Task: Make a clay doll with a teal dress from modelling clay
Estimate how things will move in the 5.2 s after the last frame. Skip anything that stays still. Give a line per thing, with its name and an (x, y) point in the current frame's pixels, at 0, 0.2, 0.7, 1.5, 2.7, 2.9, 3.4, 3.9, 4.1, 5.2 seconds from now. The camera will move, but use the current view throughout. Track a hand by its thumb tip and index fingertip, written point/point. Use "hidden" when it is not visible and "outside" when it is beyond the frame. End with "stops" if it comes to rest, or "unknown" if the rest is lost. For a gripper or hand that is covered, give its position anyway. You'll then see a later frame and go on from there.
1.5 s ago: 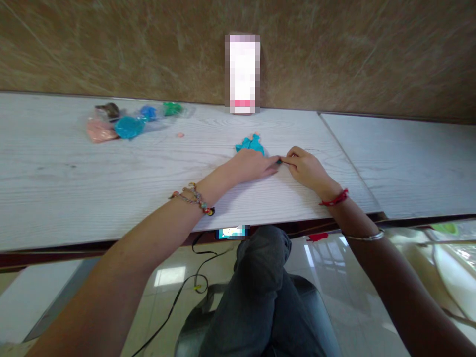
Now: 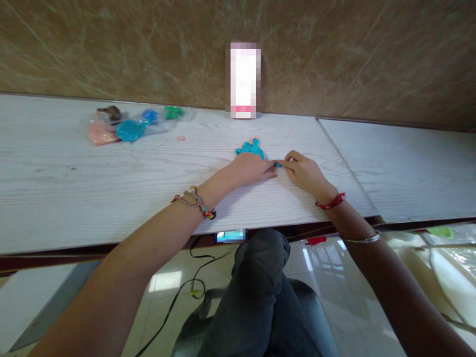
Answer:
small teal clay piece: (278, 165) (278, 165) (276, 164) (279, 164) (277, 164) (280, 164) (279, 164) (278, 166) (272, 158) (244, 148)
left hand: (275, 174)/(270, 167) (275, 175)/(271, 165) (269, 174)/(269, 166) (272, 175)/(272, 167) (275, 175)/(271, 168) (276, 175)/(272, 168) (271, 169)/(272, 157) (233, 137)/(231, 141) (231, 137)/(231, 143) (238, 147)/(235, 140)
right hand: (289, 166)/(276, 164) (288, 166)/(275, 165) (287, 165)/(272, 163) (289, 167)/(277, 169) (290, 170)/(278, 167) (292, 167)/(278, 163) (289, 161)/(281, 157) (280, 163)/(281, 163) (273, 155)/(272, 157) (253, 156)/(249, 159)

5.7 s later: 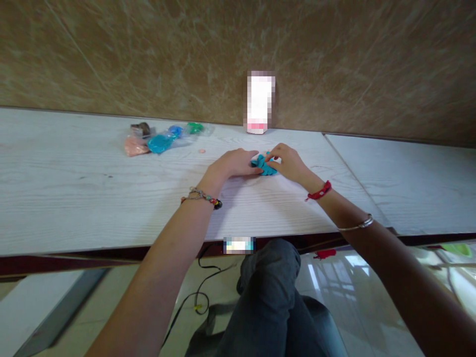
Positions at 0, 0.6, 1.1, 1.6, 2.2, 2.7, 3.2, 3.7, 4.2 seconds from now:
clay doll with teal dress: (264, 166) (265, 163) (264, 164) (263, 167) (271, 150) (280, 146) stops
left hand: (261, 173)/(257, 154) (260, 170)/(258, 160) (254, 159)/(256, 162) (253, 161)/(257, 163) (255, 152)/(254, 152) (271, 163)/(266, 147) (270, 162)/(261, 148) (274, 164)/(266, 150) (274, 171)/(261, 143)
right hand: (268, 163)/(263, 165) (274, 171)/(260, 168) (270, 152)/(269, 153) (259, 157)/(261, 150) (273, 142)/(275, 133) (288, 137)/(290, 126) (291, 134)/(293, 124) (289, 133)/(292, 121) (286, 139)/(287, 126)

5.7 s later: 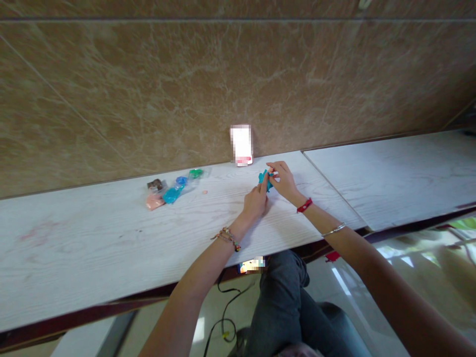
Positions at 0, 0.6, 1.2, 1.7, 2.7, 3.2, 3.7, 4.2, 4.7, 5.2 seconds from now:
clay doll with teal dress: (266, 180) (262, 185) (263, 183) (261, 180) (261, 186) (262, 190) stops
left hand: (263, 196)/(266, 173) (255, 189)/(237, 165) (255, 194)/(248, 173) (257, 190)/(245, 174) (258, 196)/(250, 180) (254, 191)/(253, 191) (256, 190)/(252, 187) (256, 193)/(249, 185) stops
right hand: (271, 176)/(264, 166) (267, 181)/(263, 166) (264, 181)/(263, 162) (263, 174)/(263, 157) (264, 180)/(263, 163) (265, 182)/(268, 170) (263, 189)/(261, 190) (264, 193)/(265, 197) (264, 192)/(264, 195) (266, 192)/(260, 196)

